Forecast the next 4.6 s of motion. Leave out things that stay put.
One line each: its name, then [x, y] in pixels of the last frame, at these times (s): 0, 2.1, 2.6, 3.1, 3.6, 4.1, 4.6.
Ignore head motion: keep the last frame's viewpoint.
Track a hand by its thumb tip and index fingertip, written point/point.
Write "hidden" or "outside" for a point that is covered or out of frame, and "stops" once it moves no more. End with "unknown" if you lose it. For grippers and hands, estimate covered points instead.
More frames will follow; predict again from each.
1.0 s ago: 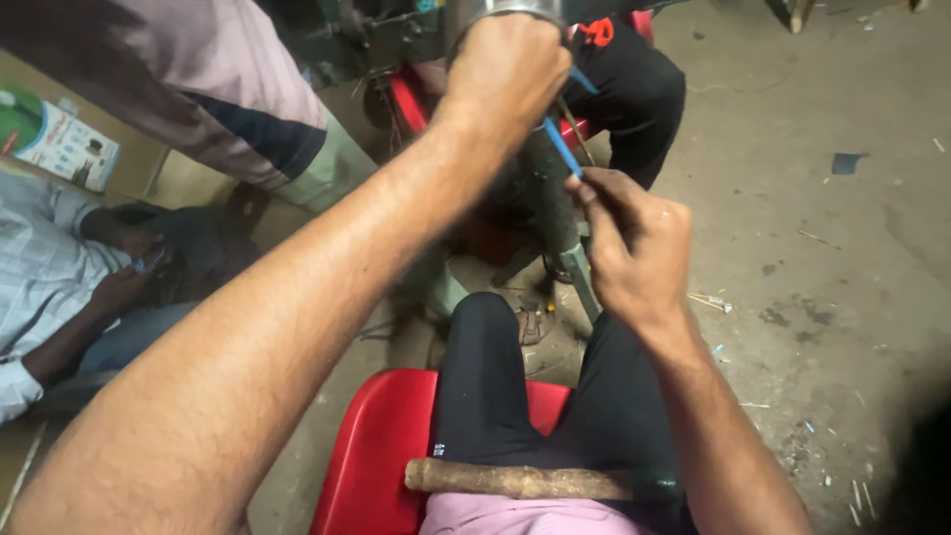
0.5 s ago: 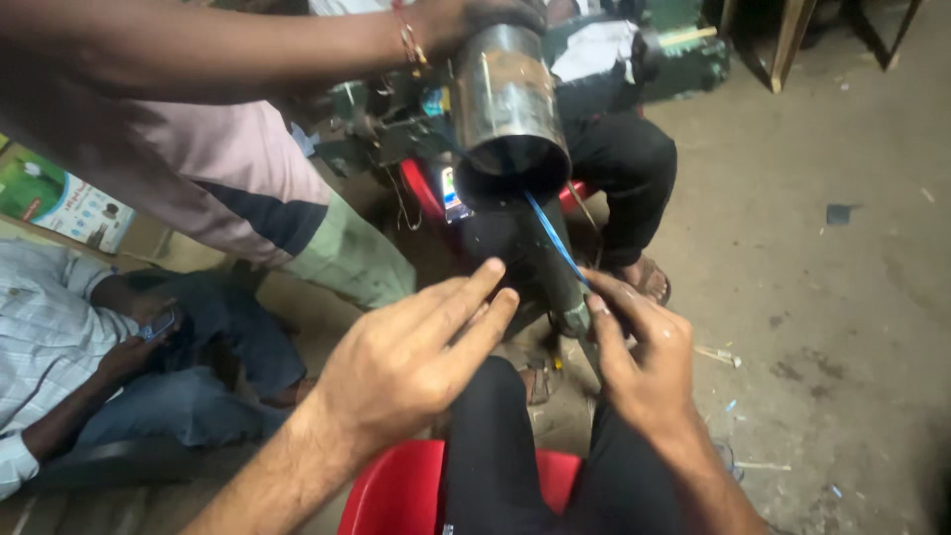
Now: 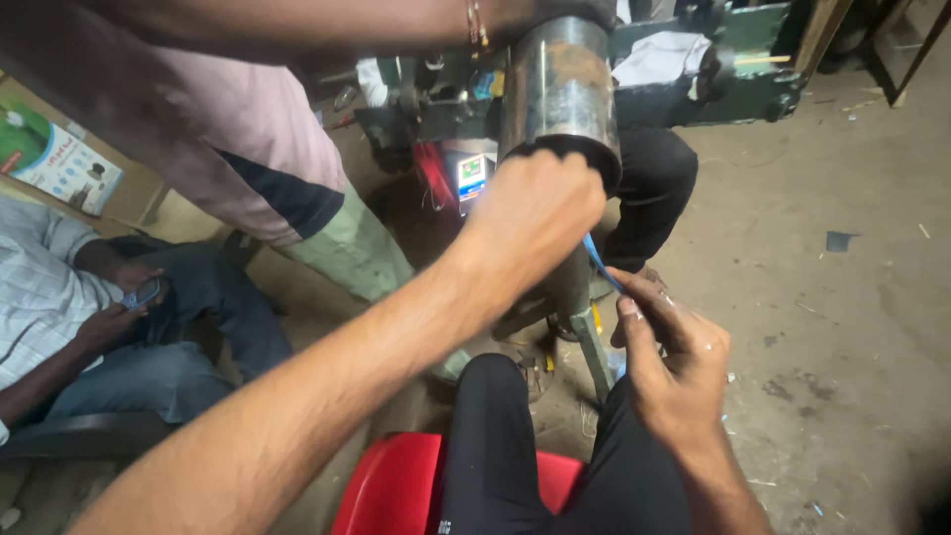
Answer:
blue plastic strip: [600, 265] [625, 269] [626, 271] [613, 294] [601, 285] [570, 269] [564, 255]
right hand: [625, 306]/[614, 275] [652, 324]/[637, 310] [660, 338]/[648, 319] [640, 374]/[631, 354] [623, 351]/[623, 325] [579, 338]/[565, 333] [571, 337]/[573, 346]

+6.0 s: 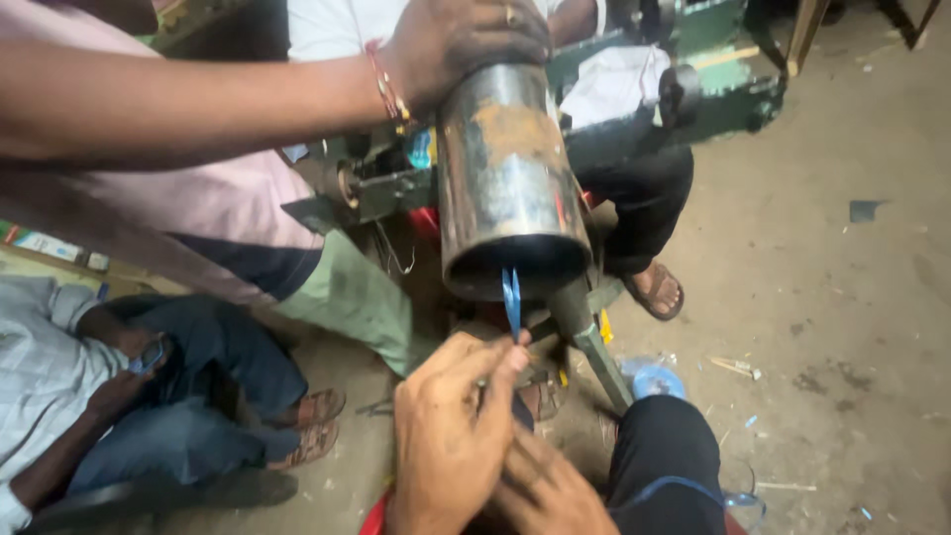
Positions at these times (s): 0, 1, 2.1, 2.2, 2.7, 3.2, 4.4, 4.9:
blue plastic strip: [514, 309] hidden [541, 316] [543, 327] [566, 330] [597, 305] [545, 324] [555, 328]
red-handled scissors: hidden [582, 107] [763, 447] [738, 437] [691, 356] [664, 320] [573, 344] [573, 338]
left hand: [506, 350]/[507, 337] [503, 99]/[522, 86] [550, 365]/[556, 337] [557, 372]/[552, 348] [589, 399]/[589, 387] [637, 394]/[649, 391] [537, 382]/[551, 373] [555, 380]/[569, 372]
right hand: [508, 511]/[488, 479] [617, 203]/[627, 193] [772, 524]/[796, 449] [752, 521]/[781, 436] [672, 482]/[713, 426] [663, 492]/[718, 470] [549, 429]/[618, 340] [545, 427]/[608, 332]

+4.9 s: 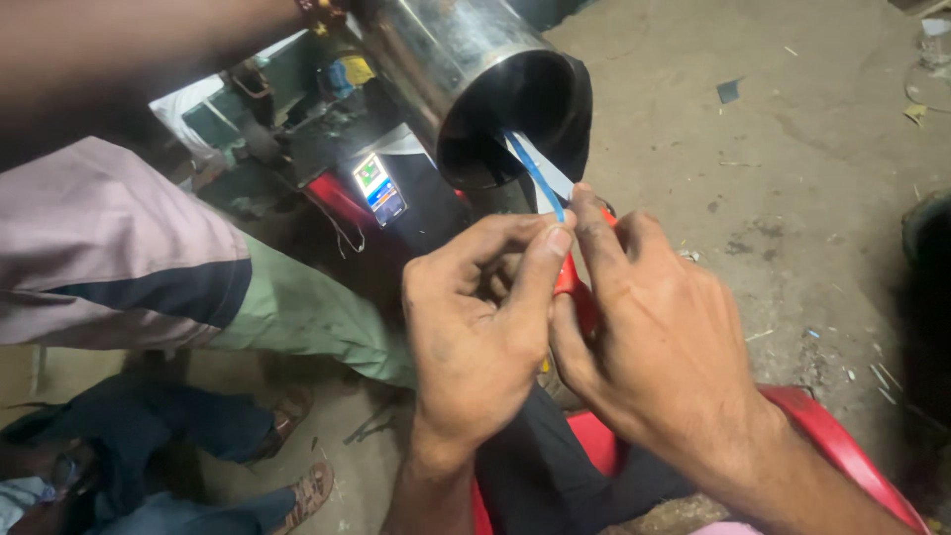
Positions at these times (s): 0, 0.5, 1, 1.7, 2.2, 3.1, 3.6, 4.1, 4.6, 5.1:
blue plastic strip: [542, 183] [540, 186] [543, 187] [512, 191] [518, 187] [526, 240] [547, 214] [550, 218] [535, 230] [484, 243]
red-handled scissors: [556, 205] [550, 201] [548, 195] [533, 204] [532, 193] [555, 218] [547, 187] [544, 184] [535, 197] [530, 206]
left hand: [561, 232]/[569, 223] [559, 239]/[568, 227] [559, 241]/[569, 232] [518, 250]/[524, 239] [523, 238]/[533, 227] [529, 278]/[541, 279] [545, 243]/[558, 246] [551, 241]/[565, 243] [531, 254]/[547, 253] [476, 274]/[482, 270]
right hand: [559, 301]/[586, 186] [553, 291]/[587, 184] [549, 287]/[588, 175] [517, 294]/[576, 184] [522, 287]/[573, 181] [559, 321]/[612, 201] [542, 287]/[593, 177] [543, 280]/[579, 221] [527, 296]/[574, 223] [508, 310]/[569, 208]

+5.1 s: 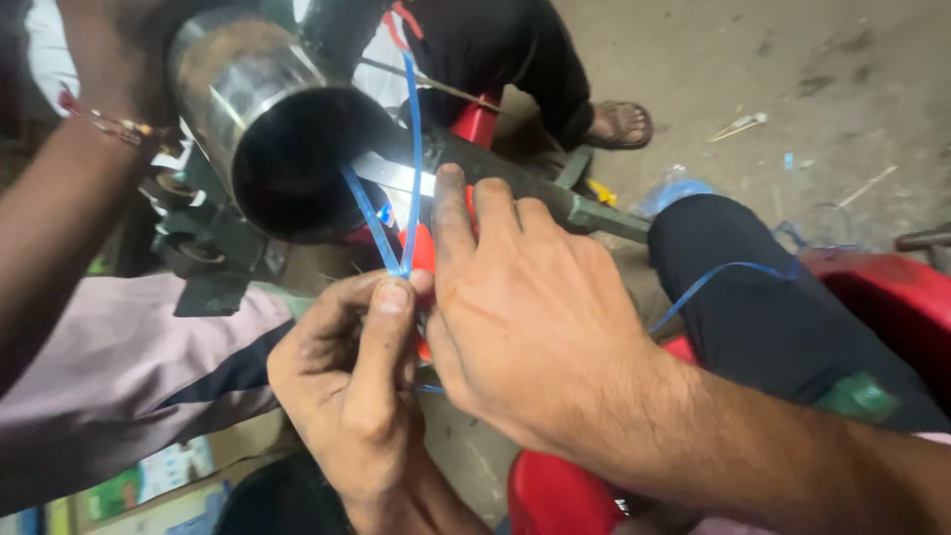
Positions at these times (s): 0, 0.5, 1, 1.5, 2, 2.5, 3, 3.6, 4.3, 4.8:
blue plastic strip: [391, 256] [381, 247] [417, 226] [415, 227] [446, 272] [457, 281] [460, 281] [454, 290] [440, 310] [422, 333]
red-handled scissors: [415, 199] [405, 196] [420, 189] [426, 197] [601, 243] [669, 223] [588, 256] [488, 244] [467, 237] [433, 251]
left hand: [391, 291]/[405, 280] [388, 284]/[403, 271] [424, 257]/[448, 245] [418, 258]/[445, 251] [448, 296]/[469, 303] [459, 316]/[479, 312] [459, 309]/[479, 309] [453, 325]/[470, 323] [430, 352]/[453, 349] [415, 372]/[436, 376]
right hand: [442, 312]/[460, 180] [446, 314]/[460, 182] [456, 287]/[464, 199] [468, 288]/[466, 149] [677, 347]/[669, 220] [789, 252]/[741, 235] [656, 258]/[619, 272] [572, 252]/[527, 288] [535, 247]/[485, 263] [531, 260]/[472, 295]

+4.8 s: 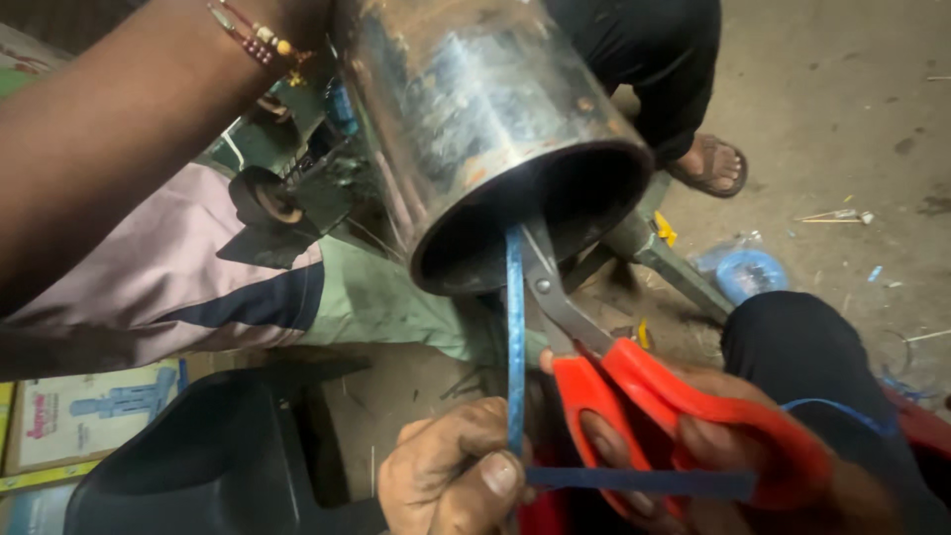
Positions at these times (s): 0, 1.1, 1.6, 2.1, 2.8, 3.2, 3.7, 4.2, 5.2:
blue plastic strip: [516, 409] [427, 367] [423, 382] [469, 397] [440, 416] [439, 405] [384, 399] [409, 399] [410, 400]
red-handled scissors: [576, 333] [589, 321] [567, 332] [570, 327] [532, 359] [541, 353] [539, 362] [541, 351] [528, 340]
left hand: [501, 464]/[516, 467] [396, 411]/[408, 418] [395, 424]/[398, 432] [449, 440]/[433, 445] [435, 479]/[403, 491] [421, 464]/[400, 473] [348, 461]/[342, 470] [378, 459]/[359, 470] [383, 449]/[371, 462]
right hand: [752, 448]/[594, 393] [698, 396]/[572, 343] [659, 391]/[579, 360] [669, 405]/[574, 360] [659, 441]/[559, 397] [654, 421]/[557, 387] [661, 410]/[566, 384] [631, 403]/[542, 377] [626, 399]/[537, 375]

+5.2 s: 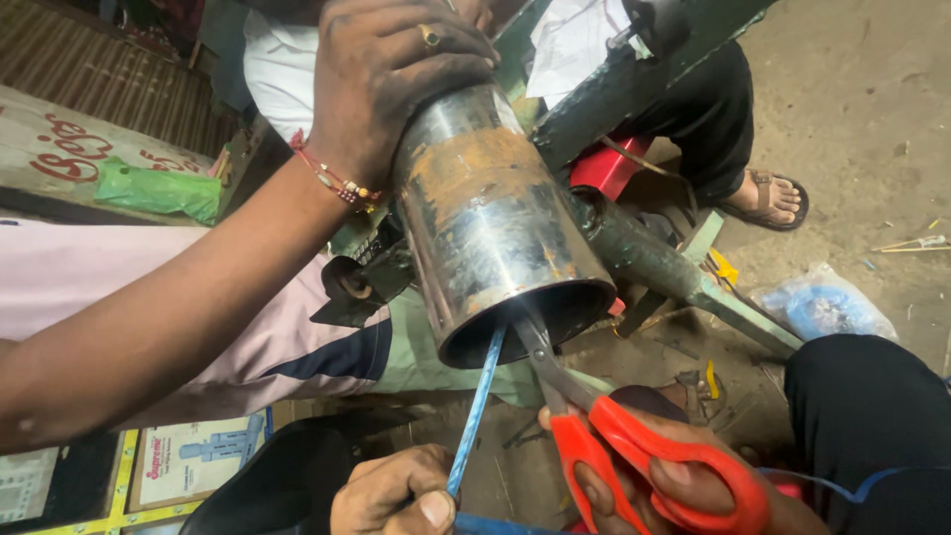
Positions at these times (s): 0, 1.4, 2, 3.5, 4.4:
blue plastic strip: [464, 453] [459, 465] [456, 468] [453, 481] [929, 334]
red-handled scissors: [571, 395] [569, 392] [569, 404] [586, 416] hidden
left hand: [441, 498]/[432, 509] [428, 509]/[425, 520] [428, 509]/[426, 519] outside outside/[915, 321]
right hand: [664, 455]/[583, 429] [647, 462]/[564, 430] [643, 459]/[560, 431] [672, 514]/[579, 449] unknown

